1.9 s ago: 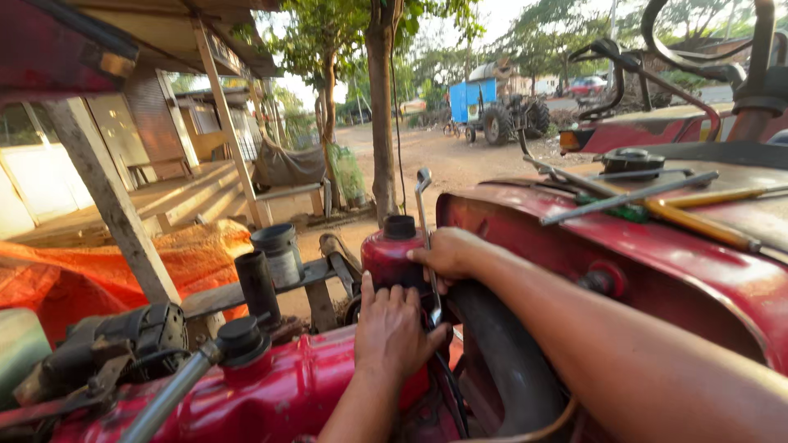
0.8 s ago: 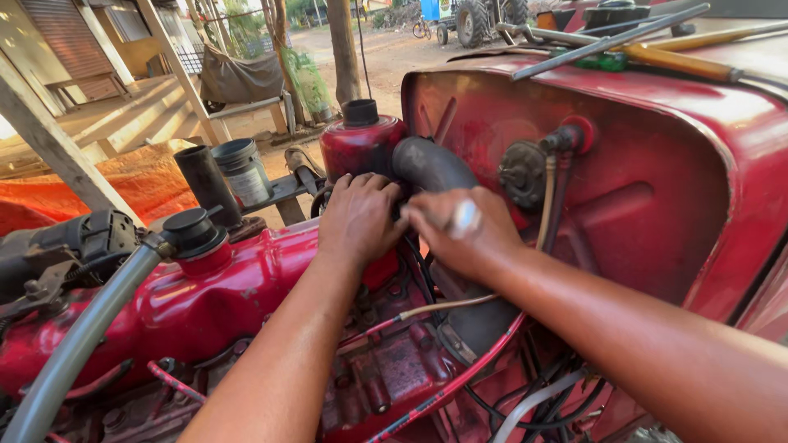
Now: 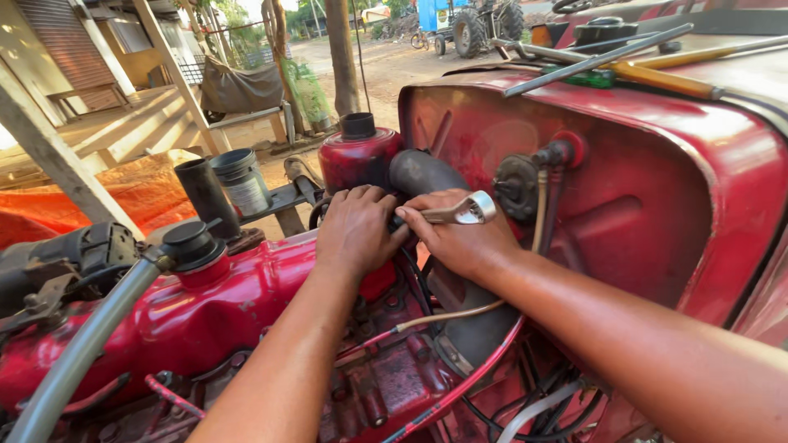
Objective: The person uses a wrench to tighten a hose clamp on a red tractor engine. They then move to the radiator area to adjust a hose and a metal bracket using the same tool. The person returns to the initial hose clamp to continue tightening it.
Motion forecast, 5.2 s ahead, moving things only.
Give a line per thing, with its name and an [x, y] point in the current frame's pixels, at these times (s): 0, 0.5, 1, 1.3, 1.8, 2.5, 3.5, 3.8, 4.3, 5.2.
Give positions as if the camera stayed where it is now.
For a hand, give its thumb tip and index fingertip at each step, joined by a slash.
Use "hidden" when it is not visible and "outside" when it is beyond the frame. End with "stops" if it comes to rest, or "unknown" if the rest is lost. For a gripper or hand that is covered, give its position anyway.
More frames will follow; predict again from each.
silver ring wrench: [440, 214] [442, 231] [413, 138] [435, 243] [418, 140] [402, 142] [445, 224] [443, 224] [452, 163] [446, 172]
left hand: [408, 229]/[396, 205] [408, 230]/[395, 207] [411, 232]/[394, 209] [409, 227]/[398, 204] [413, 228]/[396, 203] [348, 178]/[334, 163] [381, 183]/[369, 193] [382, 184]/[370, 194] [412, 226]/[397, 210] [406, 224]/[398, 208]
right hand: [408, 217]/[415, 217] [404, 211]/[414, 214] [388, 158]/[411, 185] [405, 220]/[413, 219] [389, 163]/[414, 186] [378, 145]/[407, 172] [413, 215]/[414, 212] [411, 215]/[414, 216] [421, 130]/[419, 144] [419, 140]/[421, 147]

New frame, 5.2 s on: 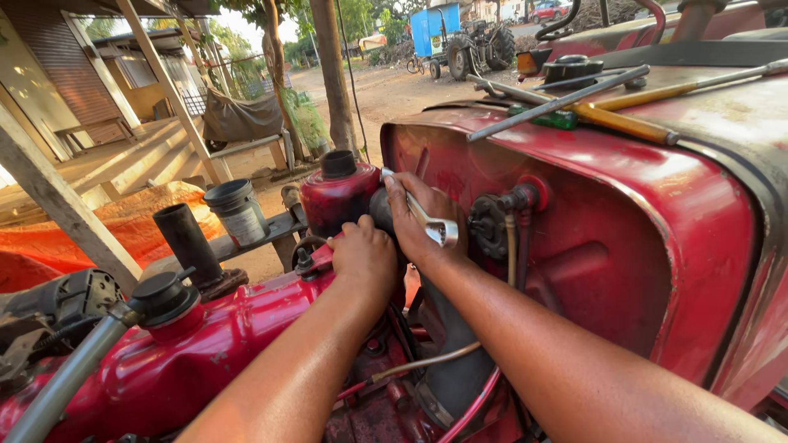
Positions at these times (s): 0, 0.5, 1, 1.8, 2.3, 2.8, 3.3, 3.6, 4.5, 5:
silver ring wrench: [419, 212] [417, 213] [412, 212] [418, 199] [360, 183] [364, 180] [365, 177] [367, 176] [367, 178] [383, 221]
left hand: [385, 259]/[378, 244] [384, 265]/[372, 243] [386, 263]/[371, 246] [344, 225]/[338, 227] [350, 228]/[350, 234] [358, 231]/[351, 236] [377, 232]/[353, 239] [385, 230]/[357, 239] [385, 227]/[362, 236] [389, 220]/[367, 240]
right hand: [389, 182]/[393, 186] [388, 184]/[393, 184] [387, 188]/[393, 187] [372, 175]/[376, 183] [339, 194]/[367, 193] [340, 187]/[367, 200] [337, 125]/[349, 156] [351, 107]/[359, 143] [362, 107]/[359, 128] [387, 128]/[390, 157]

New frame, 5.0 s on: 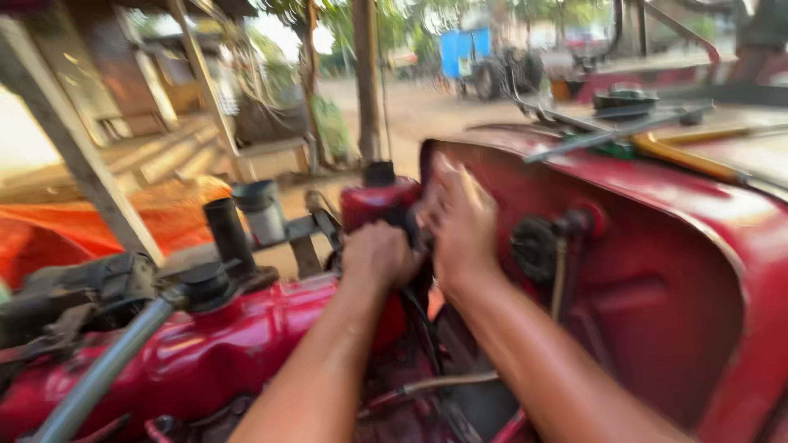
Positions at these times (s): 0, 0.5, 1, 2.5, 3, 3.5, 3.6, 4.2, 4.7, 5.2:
silver ring wrench: [431, 215] [434, 209] [442, 229] [417, 165] [406, 166] [418, 194] [423, 231] [438, 234] [419, 167] [416, 170]
left hand: [429, 217]/[403, 235] [422, 236]/[392, 227] [409, 239]/[393, 228] [400, 222]/[388, 233] [394, 199]/[385, 214] [399, 208]/[385, 217] [399, 216]/[385, 223] [396, 215]/[383, 221] [393, 190]/[379, 208] [388, 187]/[380, 201]
right hand: [444, 123]/[444, 152] [450, 167]/[444, 205] [413, 228]/[416, 229] [395, 159]/[409, 192] [393, 153]/[407, 187] [396, 199]/[414, 222] [400, 225]/[414, 239] [411, 231]/[417, 234] [397, 176]/[414, 203] [392, 162]/[417, 185]

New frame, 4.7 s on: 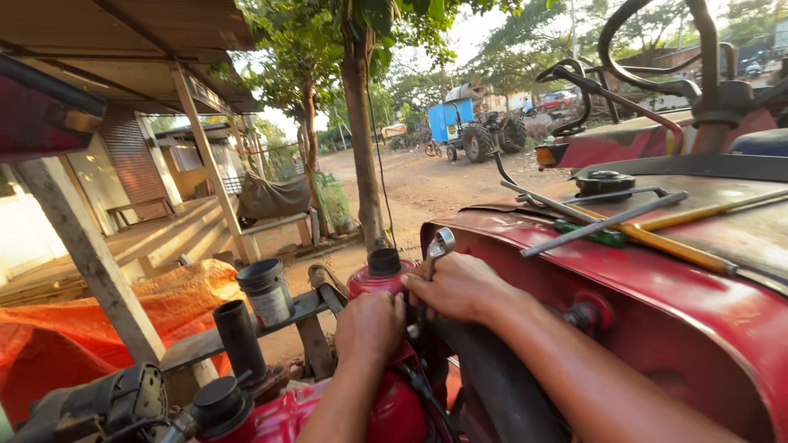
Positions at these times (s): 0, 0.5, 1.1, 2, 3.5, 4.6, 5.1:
silver ring wrench: [426, 271] [423, 271] [437, 285] [459, 321] [429, 313] [456, 374] [469, 337]
left hand: [401, 291]/[389, 310] [397, 289]/[389, 302] [395, 288]/[382, 305] [410, 324]/[393, 326] [413, 328]/[401, 328] [412, 323]/[399, 324] [416, 322]/[401, 321]
right hand: [406, 282]/[423, 305] [400, 267]/[425, 285] [408, 287]/[421, 307] [432, 321]/[442, 331] [407, 304]/[422, 319] [434, 368]/[439, 366] [434, 331]/[440, 335]

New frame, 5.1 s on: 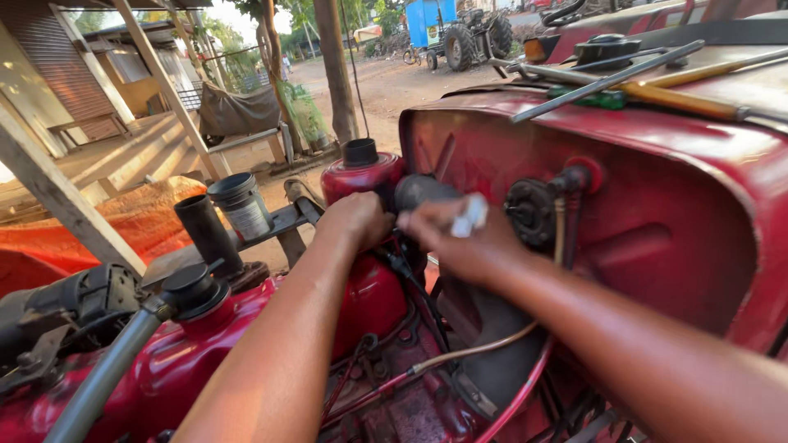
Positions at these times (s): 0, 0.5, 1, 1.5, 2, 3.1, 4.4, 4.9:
silver ring wrench: [441, 224] [411, 159] [401, 205] [390, 174] [389, 163] [389, 173] [384, 159] [380, 163]
left hand: [390, 221]/[375, 221] [390, 222]/[380, 219] [390, 224]/[372, 225] [388, 232]/[377, 230] [400, 236]/[381, 226] [405, 235]/[379, 225] [398, 230]/[380, 233] [406, 228]/[392, 221]
right hand: [406, 218]/[413, 225] [388, 176]/[400, 187] [383, 175]/[395, 185] [368, 168]/[387, 187] [372, 157]/[395, 170] [372, 157]/[391, 159] [370, 149]/[388, 157] [369, 155]/[390, 163]

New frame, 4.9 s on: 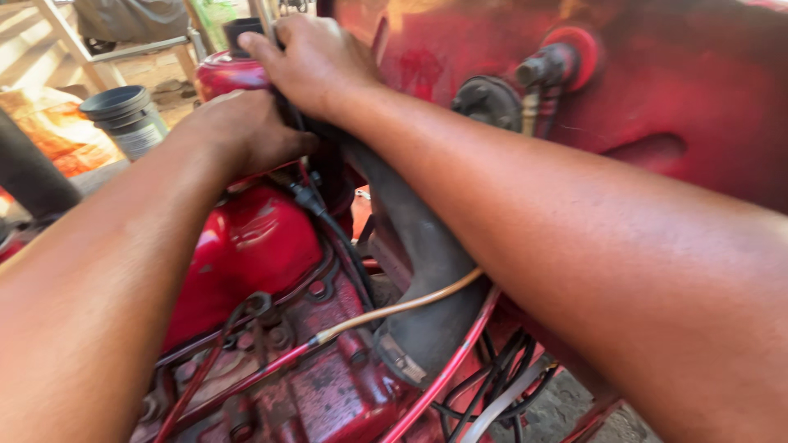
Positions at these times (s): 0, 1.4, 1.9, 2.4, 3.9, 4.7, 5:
silver ring wrench: [276, 49] hidden [276, 70] hidden hidden outside outside
left hand: [315, 147]/[298, 139] [328, 124]/[319, 111] [291, 134]/[264, 99] outside outside outside unknown

